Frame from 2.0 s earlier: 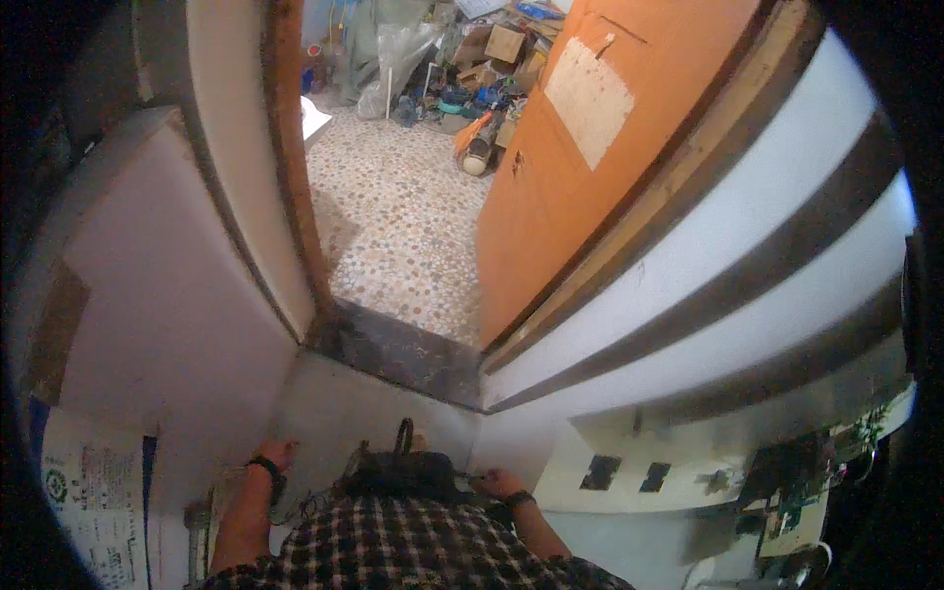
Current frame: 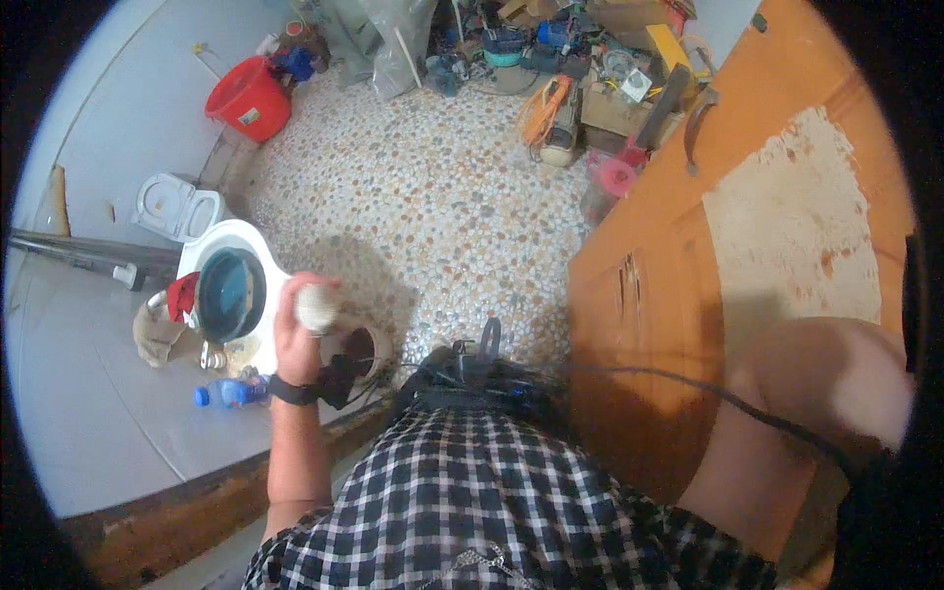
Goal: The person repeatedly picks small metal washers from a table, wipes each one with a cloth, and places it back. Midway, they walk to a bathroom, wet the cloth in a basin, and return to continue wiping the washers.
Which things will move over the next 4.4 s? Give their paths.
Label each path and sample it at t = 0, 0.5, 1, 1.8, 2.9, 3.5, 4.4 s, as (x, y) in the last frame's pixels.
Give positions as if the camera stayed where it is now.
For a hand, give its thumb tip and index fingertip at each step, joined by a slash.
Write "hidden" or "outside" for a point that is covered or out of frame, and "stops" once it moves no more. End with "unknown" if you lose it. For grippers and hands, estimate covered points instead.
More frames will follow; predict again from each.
small beige cloth: (316, 307) (187, 193) (223, 63) (277, 28) hidden hidden hidden
left hand: (316, 307)/(320, 283) (228, 156)/(248, 117) (369, 46)/(375, 29) outside (244, 131)/(238, 129) (251, 110)/(247, 114) (246, 140)/(245, 148)

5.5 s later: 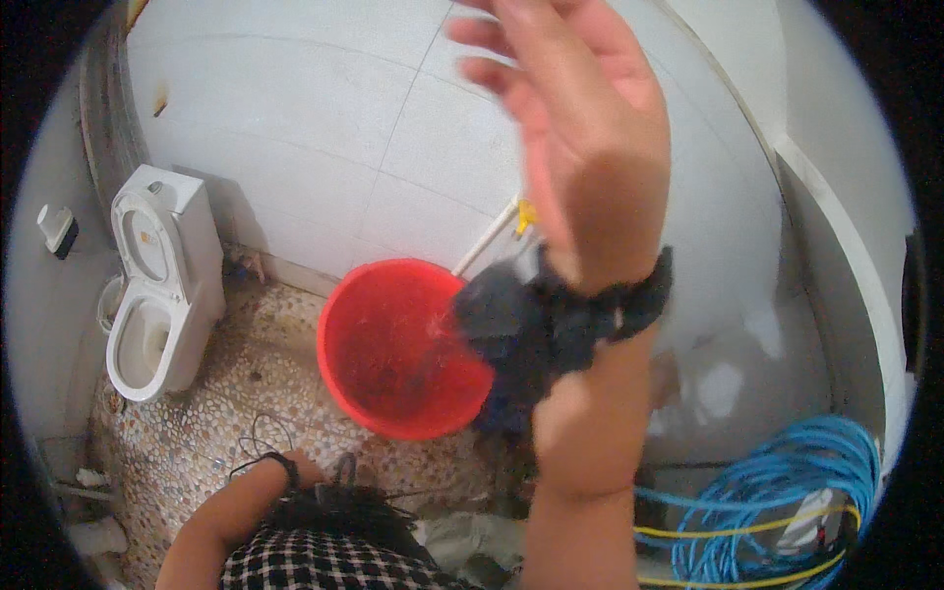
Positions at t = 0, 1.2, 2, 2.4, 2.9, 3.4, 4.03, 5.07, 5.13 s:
left hand: (316, 495)/(320, 485) (332, 513)/(333, 509) (320, 550)/(322, 533) outside outside unknown
right hand: (501, 22)/(471, 10) (530, 218)/(540, 201) (511, 312)/(517, 310) (368, 441)/(366, 440) (263, 495)/(269, 485) (162, 472)/(172, 466) unknown

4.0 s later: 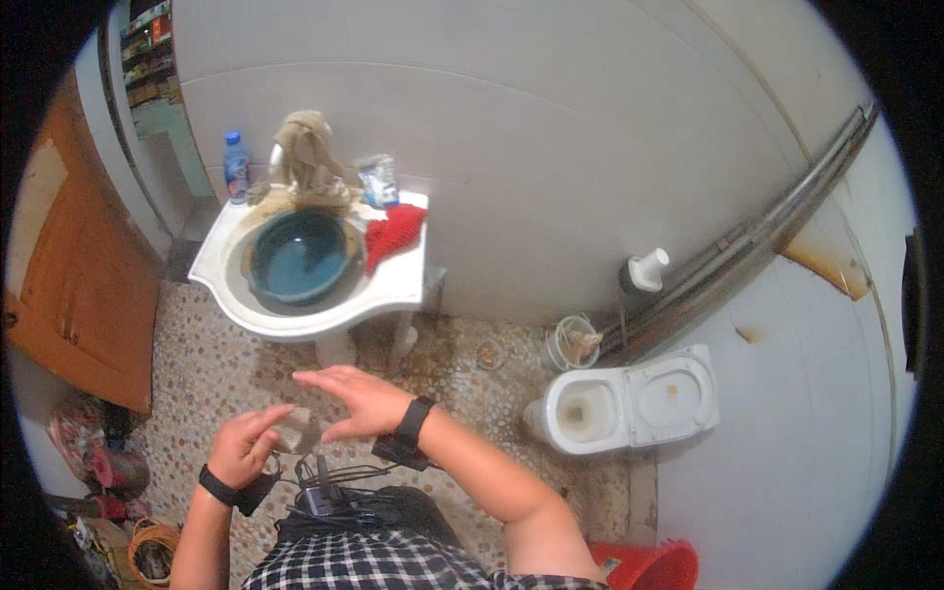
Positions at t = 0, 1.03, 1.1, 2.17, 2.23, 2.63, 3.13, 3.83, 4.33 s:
small beige cloth: (295, 429) (315, 254) (325, 257) (303, 270) (303, 267) (308, 274) (301, 293) (291, 246) (298, 242)
left hand: (278, 433)/(285, 411) (233, 314)/(229, 281) (229, 318)/(223, 283) (220, 320)/(211, 277) stops
right hand: (331, 436)/(303, 377) (325, 256)/(317, 245) (320, 268)/(314, 266) (282, 299)/(291, 299) (277, 293)/(286, 293) (300, 288)/(309, 281) (290, 306)/(296, 302) (293, 232)/(300, 237) (309, 231)/(307, 231)

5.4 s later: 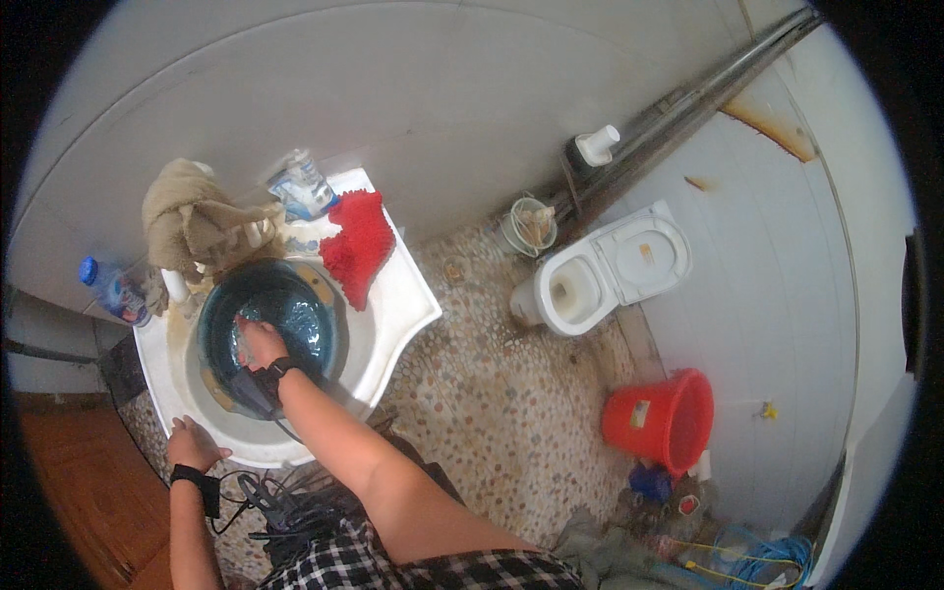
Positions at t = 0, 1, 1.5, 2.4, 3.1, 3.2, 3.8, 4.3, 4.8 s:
small beige cloth: (243, 339) (258, 355) (282, 343) (274, 357) (276, 437) (277, 485) (208, 581) (134, 544) (83, 465)
left hand: (226, 459)/(179, 417) (233, 461)/(182, 420) (203, 468)/(183, 446) outside (120, 416)/(126, 420) (110, 396)/(113, 396) (95, 367)/(104, 365) (91, 339)/(101, 342) (120, 251)/(129, 252)
right hand: (234, 315)/(234, 326) (267, 299)/(253, 331) (260, 325)/(269, 308) (286, 310)/(276, 341) (282, 422)/(292, 408) (293, 484)/(292, 463) outside/(220, 585) (138, 553)/(146, 554) (87, 486)/(93, 478)

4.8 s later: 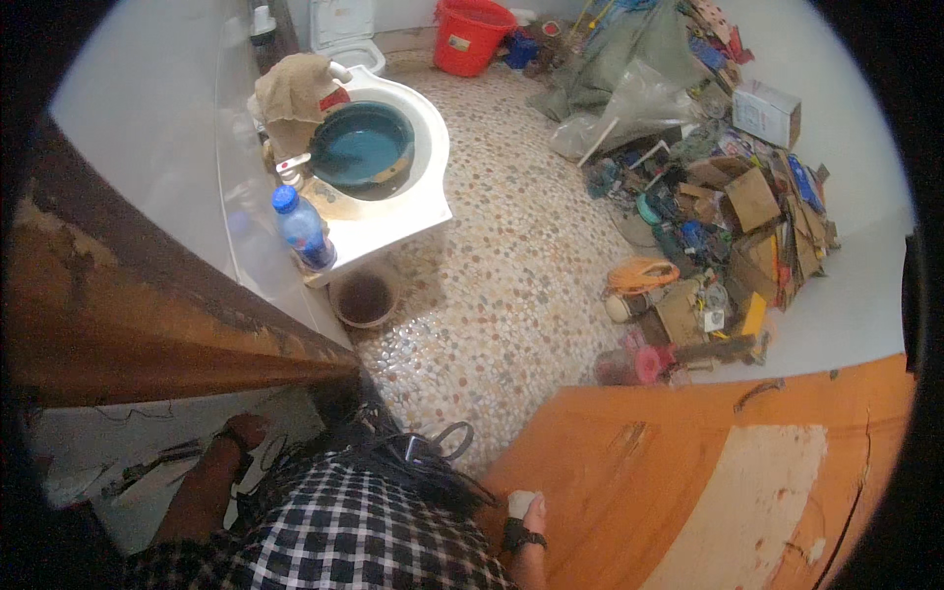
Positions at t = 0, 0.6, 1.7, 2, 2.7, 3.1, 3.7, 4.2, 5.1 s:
small beige cloth: (521, 504) (479, 526) outside outside outside outside outside outside outside
left hand: (263, 430)/(264, 420) (276, 453)/(278, 440) (253, 418)/(266, 414) (235, 424)/(244, 419) (232, 513)/(240, 506) (247, 544)/(257, 543) outside outside outside
right hand: (544, 493)/(531, 493) (479, 521)/(485, 515) outside outside outside outside outside outside outside

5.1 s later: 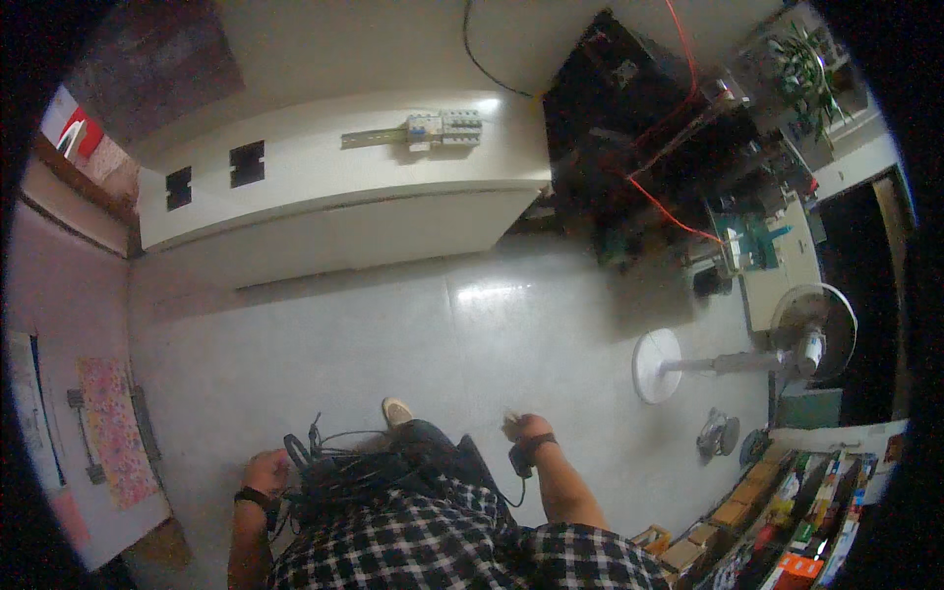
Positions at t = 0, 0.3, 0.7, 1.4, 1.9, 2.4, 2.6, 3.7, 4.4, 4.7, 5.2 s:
small beige cloth: (512, 422) (536, 455) (593, 462) (656, 440) (675, 443) (708, 432) (718, 422) (756, 426) (793, 348) (809, 326) (826, 313)
left hand: (285, 467)/(285, 459) (311, 484)/(312, 474) (380, 577)/(379, 573) (529, 545)/(523, 539) (589, 529)/(585, 522) (625, 566)/(619, 569) (653, 552)/(647, 557) (697, 514)/(689, 511) (742, 425)/(736, 424) (743, 391)/(738, 389) (764, 323)/(759, 322)
right hand: (504, 425)/(515, 428) (537, 455)/(546, 446) (589, 463)/(591, 463) (660, 435)/(657, 439) (687, 433)/(679, 436) (712, 424)/(706, 426) (723, 421)/(718, 419) (760, 420)/(756, 422) (800, 344)/(793, 345) (817, 324)/(810, 322) (830, 311)/(827, 304)

